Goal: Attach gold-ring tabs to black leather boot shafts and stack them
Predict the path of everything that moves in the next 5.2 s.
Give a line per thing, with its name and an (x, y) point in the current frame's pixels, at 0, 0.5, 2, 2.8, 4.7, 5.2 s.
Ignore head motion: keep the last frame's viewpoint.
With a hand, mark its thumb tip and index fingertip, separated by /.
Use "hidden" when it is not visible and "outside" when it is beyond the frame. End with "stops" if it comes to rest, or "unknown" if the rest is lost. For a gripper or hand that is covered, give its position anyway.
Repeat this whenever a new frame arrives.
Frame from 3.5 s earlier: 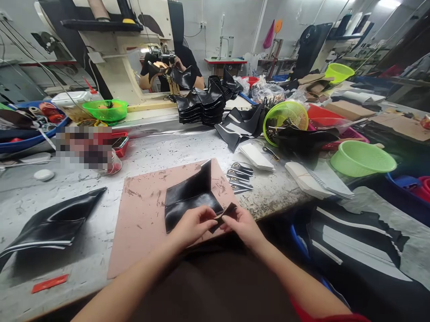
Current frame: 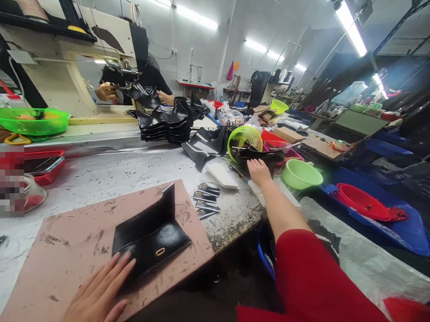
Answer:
black leather boot shaft: (152, 236) (152, 236) (152, 236) (150, 244) (153, 235) (133, 201)
large curved black leather panel: (259, 161) (288, 207) outside (167, 312) (189, 294) (157, 258)
left hand: (120, 298)/(129, 265) (135, 287)/(140, 269) outside outside/(150, 306) (176, 265)/(193, 248) unknown
right hand: (251, 169)/(247, 162) (273, 188)/(277, 185) (127, 308)/(143, 301) (163, 275)/(172, 272) (196, 248)/(197, 243) (176, 213)/(181, 209)

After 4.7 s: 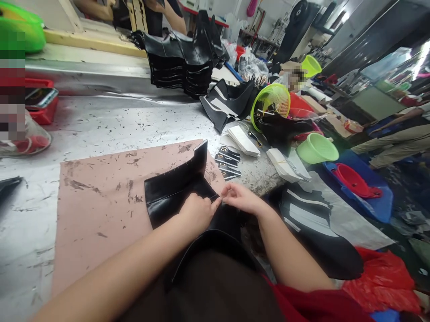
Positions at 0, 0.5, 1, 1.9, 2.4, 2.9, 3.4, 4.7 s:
black leather boot shaft: (178, 187) (171, 148) (204, 233) (204, 225) (191, 236) (193, 246) stops
large curved black leather panel: (218, 234) (196, 204) (161, 182) (162, 182) (181, 171) stops
white reinforcement strip: hidden hidden hidden (242, 131) (254, 159) (182, 199) (185, 201) (169, 217)
right hand: (224, 200)/(225, 196) (222, 165)/(225, 162) (220, 178)/(210, 177) (242, 137)/(247, 135) (250, 152)/(246, 150) (206, 185)/(212, 187) (208, 185)/(213, 187) (170, 212)/(163, 216)

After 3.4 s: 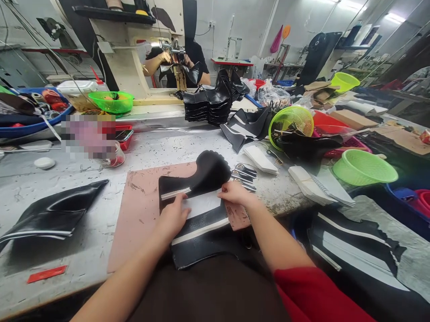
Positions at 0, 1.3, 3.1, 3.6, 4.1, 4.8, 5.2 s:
black leather boot shaft: (203, 240) (203, 240) hidden (235, 136) stops
large curved black leather panel: (198, 179) (198, 179) hidden (245, 123) stops
white reinforcement strip: (200, 205) (186, 215) hidden (240, 130) stops
black leather boot shaft: (54, 213) (54, 213) (40, 218) (51, 229) (43, 228) (197, 208) (195, 204)
left hand: (187, 208)/(186, 199) (179, 231)/(180, 223) (47, 234)/(45, 230) (14, 243)/outside (8, 228)/outside (186, 218)/(186, 216) (174, 234)/(174, 233)
right hand: (220, 194)/(225, 196) (187, 211)/(182, 213) unknown

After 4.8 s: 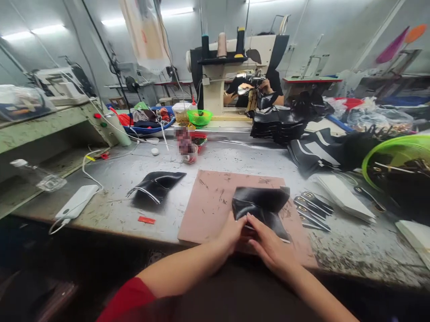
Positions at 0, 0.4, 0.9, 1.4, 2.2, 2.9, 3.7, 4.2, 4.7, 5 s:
black leather boot shaft: (261, 208) (258, 205) (254, 205) (254, 206) (261, 202) (264, 199) stops
black tab with gold ring: hidden hidden hidden hidden hidden (320, 210) (273, 226) (272, 229) (274, 232) (275, 234)
left hand: (245, 215)/(243, 213) (230, 224)/(231, 223) (227, 224)/(230, 222) (227, 225)/(230, 223) (234, 214)/(238, 211) (260, 218)/(261, 222) (270, 222)/(272, 229) (270, 227)/(271, 234) stops
right hand: (251, 241)/(244, 222) (239, 230)/(234, 229) (233, 223)/(229, 227) (234, 224)/(233, 229) (344, 262)/(349, 278) (346, 208)/(337, 207) (281, 225)/(280, 227) (285, 228)/(281, 231) (284, 231)/(279, 232) (285, 233)/(280, 235)

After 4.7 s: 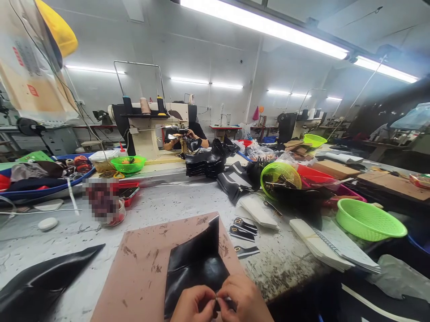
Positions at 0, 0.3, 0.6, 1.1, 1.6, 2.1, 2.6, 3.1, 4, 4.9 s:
black leather boot shaft: (196, 264) (196, 264) (196, 264) (196, 264) (196, 264) (196, 264) (196, 264) (208, 251) (204, 254) (202, 261)
black tab with gold ring: (218, 304) (219, 306) (227, 305) outside (227, 277) (224, 282) (224, 283) (225, 284) (214, 285) (214, 285)
left hand: (214, 300)/(219, 309) (214, 303)/(219, 312) (222, 301)/(217, 308) (226, 321)/outside (222, 276)/(222, 278) (219, 277)/(218, 280) (219, 278)/(219, 282) (216, 284)/(214, 281) (207, 280)/(202, 284) (179, 284)/(182, 286)
right hand: (226, 297)/(221, 302) (228, 299)/(223, 307) (235, 295)/(234, 302) outside (252, 271)/(253, 272) (258, 279)/(260, 282) (250, 299)/(234, 286) (236, 309)/(222, 289) (262, 234)/(257, 232) (250, 217)/(247, 215)

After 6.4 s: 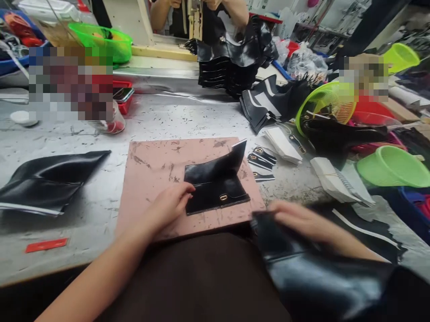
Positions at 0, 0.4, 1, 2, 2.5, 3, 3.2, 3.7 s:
large curved black leather panel: (322, 273) (225, 248) (220, 241) (220, 237) (225, 230) (228, 227) (231, 223) (233, 220)
left hand: (188, 193)/(193, 192) (178, 216)/(186, 214) (174, 239)/(187, 232) (185, 244)/(190, 235) (187, 233)/(195, 230) (205, 224)/(210, 222) (214, 223)/(215, 221) (222, 212)/(230, 205)
right hand: (280, 214)/(272, 221) (203, 223)/(205, 222) (199, 216)/(204, 217) (214, 215)/(220, 216) (230, 204)/(235, 208) (229, 203)/(236, 205) (241, 201)/(244, 204) (241, 199)/(244, 202)

